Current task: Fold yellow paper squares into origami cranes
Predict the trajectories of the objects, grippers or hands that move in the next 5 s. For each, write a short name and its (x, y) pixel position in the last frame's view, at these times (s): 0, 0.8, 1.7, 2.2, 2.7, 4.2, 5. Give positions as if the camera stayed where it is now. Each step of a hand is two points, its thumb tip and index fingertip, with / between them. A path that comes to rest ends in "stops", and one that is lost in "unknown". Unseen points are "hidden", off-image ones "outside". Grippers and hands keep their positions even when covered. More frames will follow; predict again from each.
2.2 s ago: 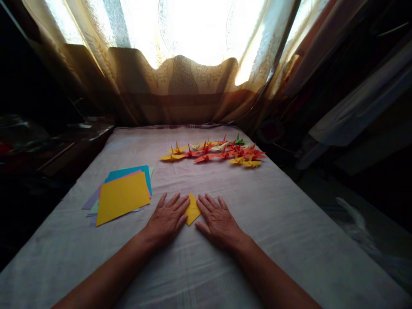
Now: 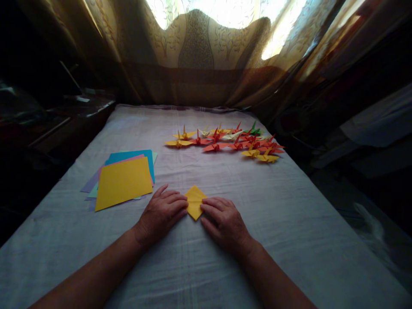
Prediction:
left hand: (187, 210)/(187, 208) (191, 210)/(188, 213) (188, 204)/(190, 202) (188, 207)/(193, 204) (194, 226)/(197, 210) (196, 232)/(198, 208) (188, 222)/(188, 206)
right hand: (203, 216)/(198, 207) (205, 208)/(202, 205) (205, 207)/(205, 208) (205, 205)/(207, 208) (205, 205)/(207, 208) (203, 204)/(207, 203) (204, 203)/(205, 196)

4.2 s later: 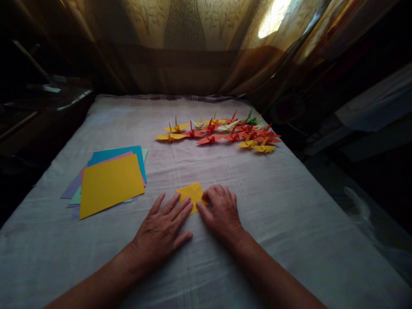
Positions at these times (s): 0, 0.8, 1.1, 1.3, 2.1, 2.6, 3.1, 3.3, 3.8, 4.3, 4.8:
left hand: (193, 232)/(194, 207) (185, 222)/(184, 205) (185, 215)/(185, 203) (186, 210)/(187, 199) (187, 207)/(187, 209) (184, 218)/(186, 216) (183, 218)/(190, 212) (182, 218)/(189, 215) (188, 227)/(191, 215) (189, 236)/(192, 214) (178, 243)/(187, 220)
right hand: (200, 202)/(203, 200) (200, 201)/(201, 193) (206, 196)/(202, 190) (211, 193)/(203, 186) (204, 207)/(199, 205) (198, 201)/(200, 201) (197, 198)/(200, 201) (198, 198)/(200, 201) (198, 198)/(199, 198) (194, 196)/(200, 199) (195, 195)/(200, 199)

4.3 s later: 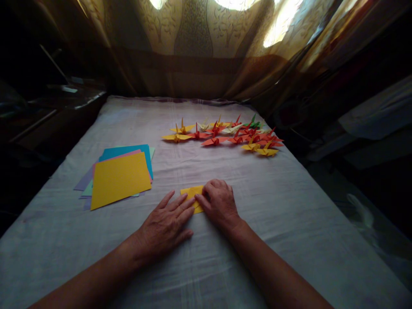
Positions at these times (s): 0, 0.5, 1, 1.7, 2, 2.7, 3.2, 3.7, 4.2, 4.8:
left hand: (192, 232)/(195, 211) (182, 237)/(191, 216) (189, 227)/(193, 211) (190, 223)/(196, 208) (190, 220)/(196, 208) (186, 201)/(193, 204) (190, 197)/(193, 199) (193, 210)/(191, 209) (189, 203)/(187, 206) (189, 202)/(188, 205)
right hand: (198, 194)/(203, 197) (198, 193)/(204, 197) (198, 194)/(203, 196) (199, 200)/(193, 187) (202, 199)/(197, 187) (218, 196)/(209, 194) (202, 204)/(198, 204) (200, 207)/(198, 206) (199, 198)/(201, 201) (199, 197)/(201, 198)

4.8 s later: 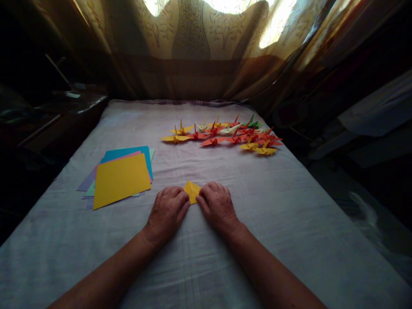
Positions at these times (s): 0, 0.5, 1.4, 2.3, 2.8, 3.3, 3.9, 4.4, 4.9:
folded yellow origami paper: (192, 192) (193, 192) (193, 193) (195, 197) (205, 186) (197, 193) stops
left hand: (188, 202)/(187, 204) (188, 203)/(187, 205) (186, 203)/(189, 200) (187, 210)/(190, 202) (184, 205)/(188, 197) (188, 210)/(192, 203) (188, 197)/(187, 198) stops
right hand: (198, 196)/(200, 197) (202, 196)/(202, 198) (205, 195)/(201, 191) (201, 200)/(201, 184) (215, 193)/(206, 185) (201, 205)/(197, 207) (206, 197)/(205, 201) (206, 196)/(207, 200) (205, 197)/(204, 198)

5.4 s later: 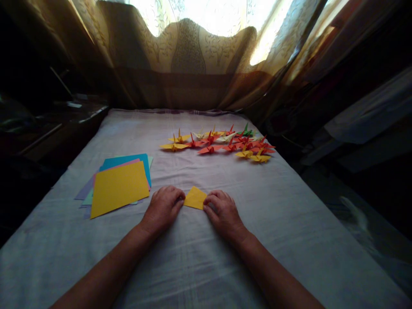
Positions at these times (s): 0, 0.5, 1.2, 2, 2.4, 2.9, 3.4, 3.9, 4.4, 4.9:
folded yellow origami paper: (195, 198) (195, 197) (189, 192) (193, 198) (191, 200) (195, 199) stops
left hand: (182, 201)/(184, 200) (179, 202)/(181, 201) (183, 207)/(188, 196) (178, 210)/(187, 202) (185, 209)/(189, 207) (192, 207)/(189, 210) (190, 201)/(191, 197) (191, 201)/(192, 200) (195, 214)/(200, 205) (195, 219)/(200, 204)
right hand: (205, 206)/(204, 205) (206, 202)/(208, 205) (201, 183)/(203, 185) (192, 214)/(194, 202) (197, 211)/(191, 206) (203, 210)/(203, 214) (205, 208)/(204, 211) (205, 207)/(205, 211) (204, 206)/(205, 211) (210, 208)/(207, 211)

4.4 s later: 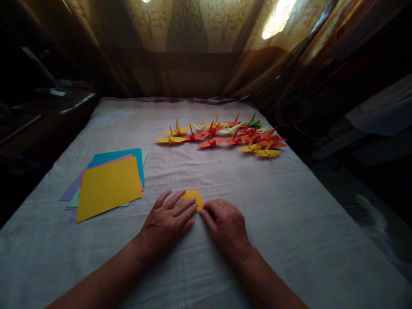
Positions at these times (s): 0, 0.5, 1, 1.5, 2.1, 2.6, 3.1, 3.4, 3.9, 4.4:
folded yellow origami paper: (194, 199) (194, 201) (195, 200) (195, 206) stops
left hand: (192, 218)/(199, 208) (192, 224)/(198, 207) (189, 224)/(196, 206) (185, 213)/(186, 214) (188, 215)/(187, 217) (187, 214)/(184, 217) stops

